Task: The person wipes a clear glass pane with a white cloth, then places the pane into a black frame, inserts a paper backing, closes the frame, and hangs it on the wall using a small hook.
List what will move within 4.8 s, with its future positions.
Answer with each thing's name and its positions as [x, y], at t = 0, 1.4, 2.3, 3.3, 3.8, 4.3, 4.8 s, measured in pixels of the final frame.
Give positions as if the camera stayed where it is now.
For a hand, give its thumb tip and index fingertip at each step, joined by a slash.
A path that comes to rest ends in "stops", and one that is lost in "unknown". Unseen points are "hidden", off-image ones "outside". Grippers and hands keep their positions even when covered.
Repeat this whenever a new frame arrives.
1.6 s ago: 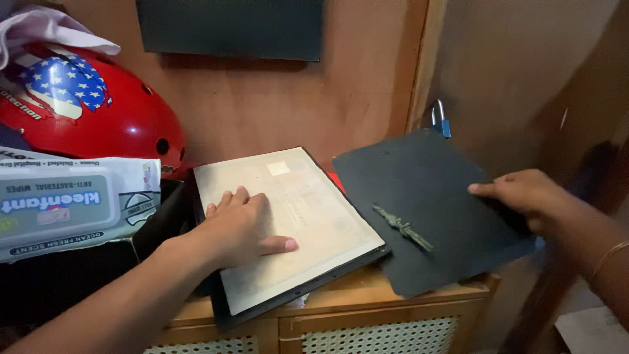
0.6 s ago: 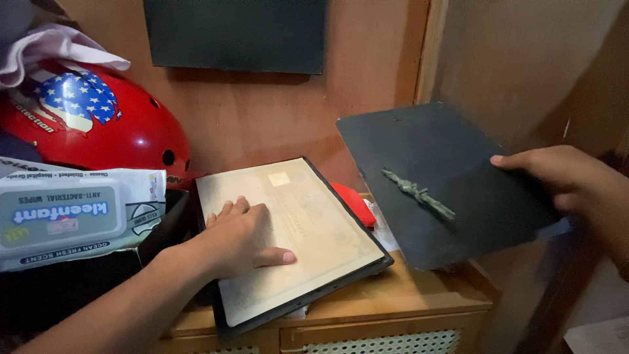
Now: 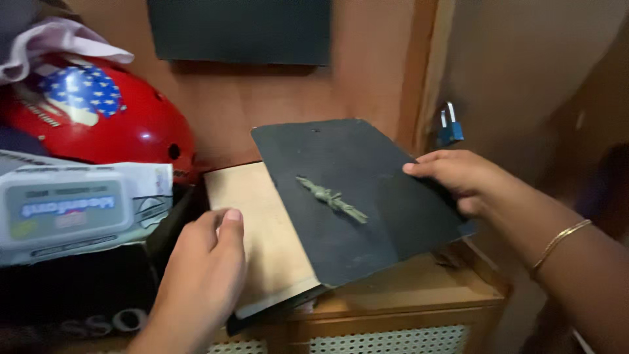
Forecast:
black backing board with green cord: [356, 197] [294, 230] [295, 234] [333, 239] [350, 234] [353, 232] [354, 227]
black picture frame with glass pane: [275, 251] [275, 251] [284, 241] [324, 244] hidden hidden hidden
left hand: [233, 213]/[237, 227] [224, 270]/[209, 261] [226, 281]/[205, 270] [249, 251]/[250, 264] [267, 202]/[271, 217] [254, 171]/[255, 200] [257, 175]/[263, 193]
right hand: [410, 166]/[410, 169] [338, 203]/[352, 192] [340, 204]/[352, 204] [379, 208]/[376, 210] [402, 206]/[401, 206] [402, 199]/[393, 195] [401, 189]/[393, 181]

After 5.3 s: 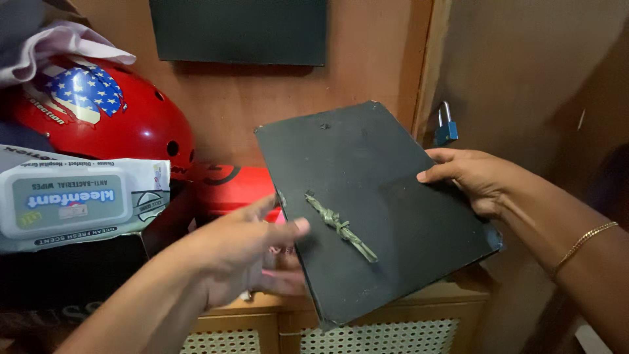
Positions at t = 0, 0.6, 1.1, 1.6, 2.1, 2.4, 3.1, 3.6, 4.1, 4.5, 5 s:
black backing board with green cord: [371, 208] [368, 199] [368, 198] [359, 198] [351, 192] [355, 193] [386, 203] [358, 236] [366, 244] [370, 249] [374, 249]
left hand: [300, 225]/[293, 211] [309, 250]/[312, 209] [330, 291]/[308, 208] [297, 286]/[290, 201] [302, 263]/[281, 193] [303, 263]/[289, 213] [326, 284]/[332, 284] [292, 99]/[292, 141] [293, 121]/[288, 153] [295, 132]/[301, 158] [288, 138]/[275, 111]
right hand: [419, 174]/[410, 166] [416, 166]/[412, 168] [415, 168]/[416, 176] [419, 160]/[402, 165] [414, 162]/[393, 162] [416, 162]/[397, 158] [426, 129]/[417, 143] [408, 147]/[389, 157] [402, 153]/[386, 159] [361, 146]/[373, 173] [352, 144]/[365, 171]

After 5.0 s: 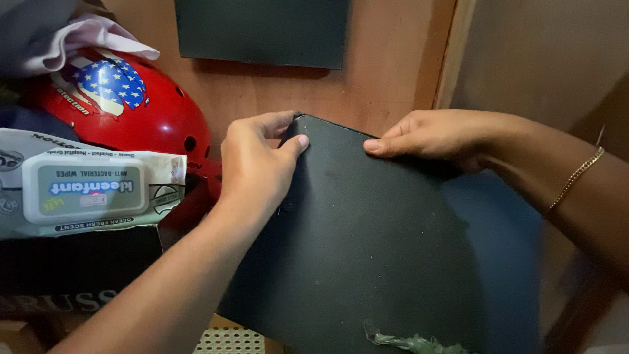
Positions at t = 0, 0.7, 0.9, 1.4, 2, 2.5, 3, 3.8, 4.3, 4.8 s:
black backing board with green cord: [383, 251] [383, 255] [383, 255] [382, 257] [366, 225] [369, 217] [370, 217] [374, 220] stops
left hand: [303, 137]/[290, 110] [301, 148]/[294, 128] [302, 142]/[294, 118] [306, 149]/[316, 165] [252, 133]/[268, 150] [252, 138]/[267, 155] [256, 144]/[265, 162] [261, 140]/[267, 165] [263, 150]/[264, 177] [267, 149]/[264, 168]
right hand: [365, 145]/[377, 173] [358, 151]/[379, 175] [360, 150]/[377, 177] [374, 138]/[379, 162] [470, 154]/[451, 173] [462, 148]/[454, 172] [462, 151]/[449, 162] [469, 144]/[458, 166] [461, 155]/[451, 181] [466, 154]/[449, 171]

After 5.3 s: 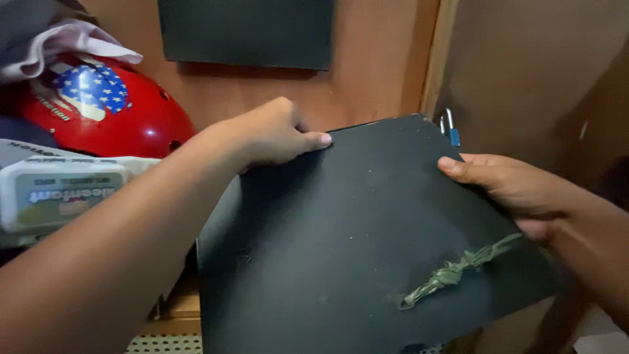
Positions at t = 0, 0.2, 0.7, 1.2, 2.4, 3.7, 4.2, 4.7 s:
black backing board with green cord: [364, 241] [366, 240] [360, 256] [369, 262] [370, 264] [372, 233] [429, 227] [466, 179]
left hand: [327, 140]/[306, 140] [327, 138]/[309, 141] [378, 125]/[356, 129] [382, 119]/[383, 121] [382, 123]/[364, 108] [307, 121]/[310, 147] [302, 148]/[315, 172] [360, 132]/[341, 118]
right hand: [443, 163]/[423, 177] [444, 163]/[426, 179] [426, 163]/[410, 180] [416, 164]/[406, 185] [419, 164]/[410, 187] [485, 115]/[436, 171] [465, 116]/[451, 155] [419, 91]/[413, 96]

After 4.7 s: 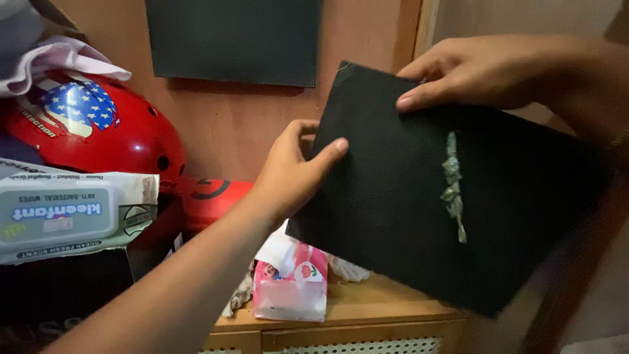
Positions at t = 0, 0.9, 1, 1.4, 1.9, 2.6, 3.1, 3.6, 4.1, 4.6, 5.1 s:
black backing board with green cord: [447, 187] [424, 214] [421, 215] [423, 214] [428, 216] [431, 214] [396, 237] [377, 247] [377, 248] [373, 245] [402, 206]
left hand: [344, 143]/[326, 130] [330, 160]/[304, 135] [323, 159]/[302, 139] [318, 158]/[301, 143] [319, 156]/[303, 143] [287, 162]/[289, 158] [280, 155]/[285, 161] [281, 156]/[275, 167] [285, 156]/[281, 162] [284, 149]/[279, 155] [309, 217]/[303, 238]
right hand: [400, 104]/[395, 108] [369, 146]/[335, 110] [362, 145]/[337, 109] [366, 146]/[331, 112] [366, 133]/[359, 133] [432, 124]/[423, 140] [422, 167]/[408, 177] [409, 180]/[393, 190] [411, 182]/[398, 193] [411, 181]/[397, 192] [458, 169]/[441, 181]

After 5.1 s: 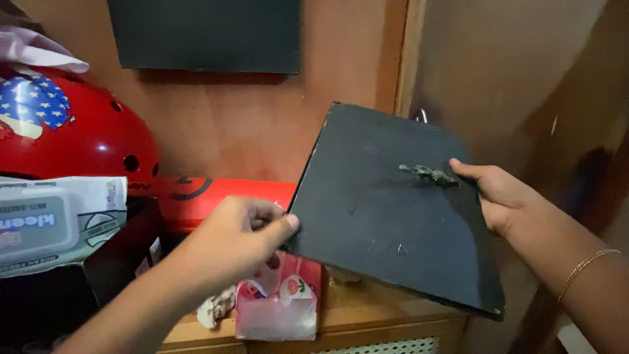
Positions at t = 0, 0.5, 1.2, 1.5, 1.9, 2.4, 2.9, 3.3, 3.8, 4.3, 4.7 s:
black backing board with green cord: [393, 202] [371, 209] [339, 220] [329, 226] [322, 224] [290, 138] [242, 131] stops
cream paper sheet: hidden hidden hidden hidden hidden [322, 239] [339, 236] [355, 228] [386, 242] [538, 222] [386, 317]
black picture frame with glass pane: [391, 205] [371, 211] [337, 223] [327, 229] [320, 229] [307, 251] [314, 248] [323, 255] [324, 249] [333, 252] [323, 240]
left hand: [294, 220]/[288, 241] [261, 229]/[258, 244] [402, 316]/[359, 245] [381, 322]/[345, 259] [377, 301]/[342, 255] [255, 87]/[246, 121] [176, 118]/[154, 66] [264, 226]/[262, 205] [291, 235]/[269, 214] [296, 239]/[268, 226] [282, 236]/[257, 217]
right hand: [450, 160]/[433, 173] [437, 170]/[428, 186] [412, 191]/[394, 196] [415, 207]/[381, 208] [417, 210]/[381, 225] [385, 239]/[380, 239] [411, 234]/[403, 236] [432, 233]/[423, 228] [455, 231]/[444, 230] [471, 227]/[463, 241] [389, 246]/[394, 261]

